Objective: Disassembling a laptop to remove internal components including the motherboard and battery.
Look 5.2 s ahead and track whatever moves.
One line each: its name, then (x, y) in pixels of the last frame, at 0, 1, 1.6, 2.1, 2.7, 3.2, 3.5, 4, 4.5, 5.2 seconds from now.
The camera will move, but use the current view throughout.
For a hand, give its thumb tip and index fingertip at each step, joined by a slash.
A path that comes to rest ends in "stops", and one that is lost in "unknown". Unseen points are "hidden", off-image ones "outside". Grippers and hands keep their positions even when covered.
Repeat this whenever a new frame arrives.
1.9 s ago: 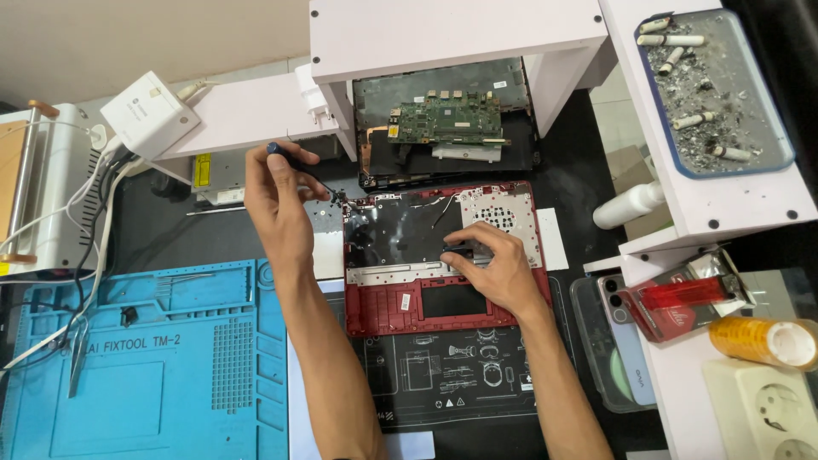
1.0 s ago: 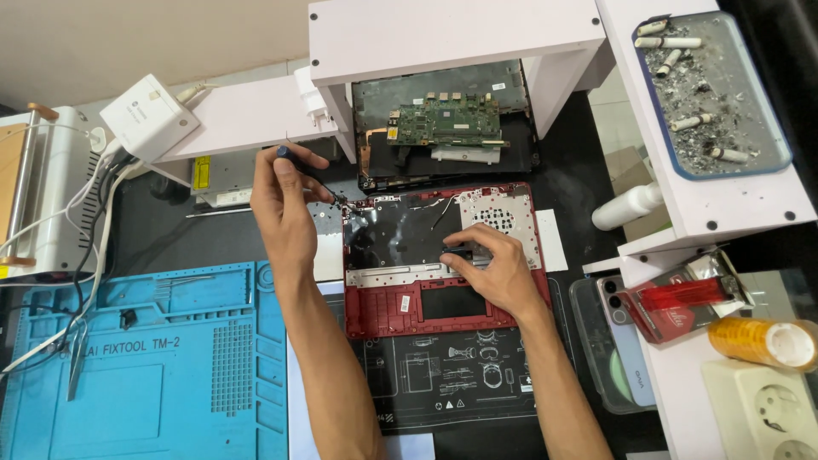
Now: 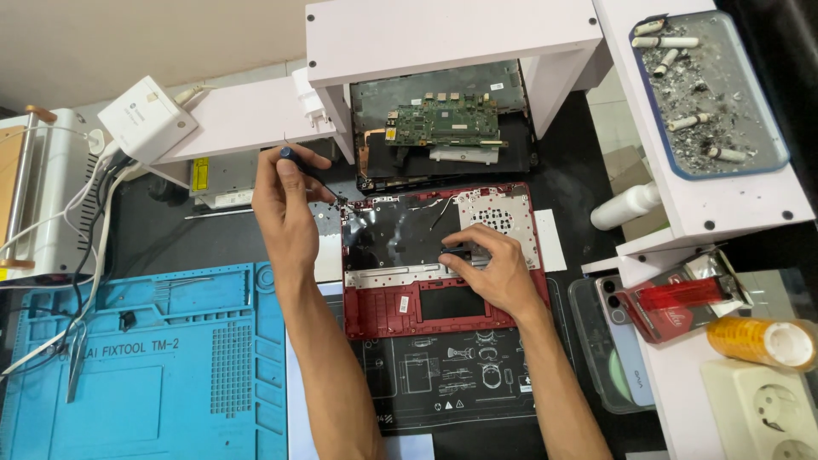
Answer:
left hand: (285, 156)/(309, 159) (307, 159)/(310, 157) (290, 159)/(293, 153) (286, 158)/(305, 150) (293, 158)/(314, 154) (305, 162)/(306, 153) (293, 160)/(311, 154) (302, 162)/(309, 156) (300, 161)/(302, 155) (293, 162)/(310, 154)

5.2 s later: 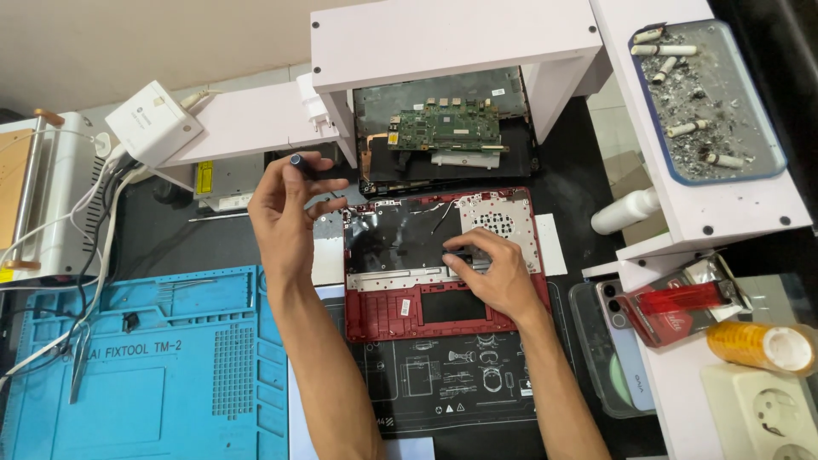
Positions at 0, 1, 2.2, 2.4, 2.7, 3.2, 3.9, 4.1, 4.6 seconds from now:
blue-capped precision screwdriver: (317, 184) (321, 186) (408, 192) (423, 193) (447, 189) (496, 171) (532, 146) stops
left hand: (295, 166)/(312, 158) (309, 170)/(307, 162) (381, 164)/(400, 155) (400, 165)/(415, 161) (432, 165)/(436, 163) (479, 157)/(489, 155) (530, 120)/(536, 124) (532, 120)/(537, 122) (537, 119)/(542, 121)
right hand: (446, 259)/(450, 248) (448, 258)/(450, 249) (454, 251)/(454, 245) (460, 247)/(458, 244) (471, 241)/(466, 237) (534, 214)/(546, 193) stops

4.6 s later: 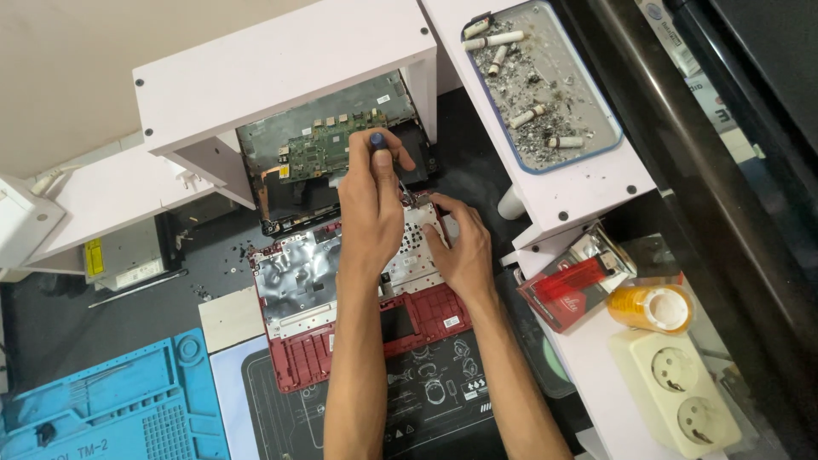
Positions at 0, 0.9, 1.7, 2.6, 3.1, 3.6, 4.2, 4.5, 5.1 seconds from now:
blue-capped precision screwdriver: (394, 170) (404, 170) (403, 176) (410, 175) (408, 181) (410, 184) (416, 190) (412, 180) (411, 183)
left hand: (381, 146)/(392, 145) (403, 156)/(401, 150) (396, 159)/(407, 133) (418, 159)/(424, 157) (396, 157)/(415, 156) (402, 165)/(412, 159) (400, 163)/(414, 165) (402, 162)/(419, 158) (412, 172)/(419, 162)

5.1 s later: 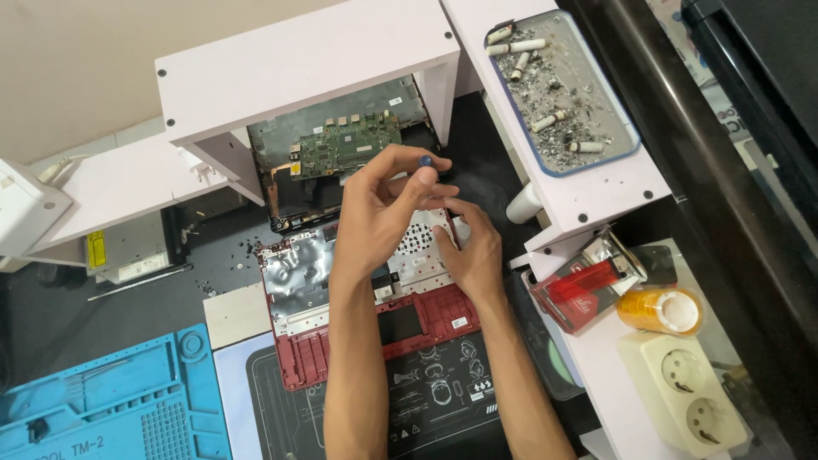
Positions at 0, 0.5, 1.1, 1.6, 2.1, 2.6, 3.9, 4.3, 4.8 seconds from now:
blue-capped precision screwdriver: (427, 180) (413, 177) (406, 175) (409, 174) (400, 165) (416, 169) (438, 169) (438, 163) (437, 172)
left hand: (429, 169)/(434, 160) (397, 157)/(419, 155) (385, 153)/(407, 149) (393, 150)/(414, 149) (377, 142)/(400, 143) (397, 146)/(415, 147) (440, 155)/(444, 149) stops

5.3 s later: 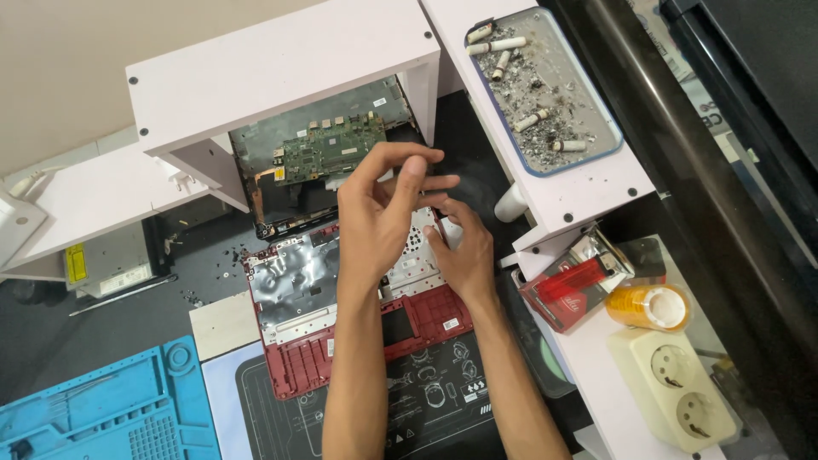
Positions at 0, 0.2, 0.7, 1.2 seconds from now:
left hand: (416, 160)/(429, 154) (411, 157)/(426, 155) (416, 161)/(433, 160) (427, 170)/(421, 168)

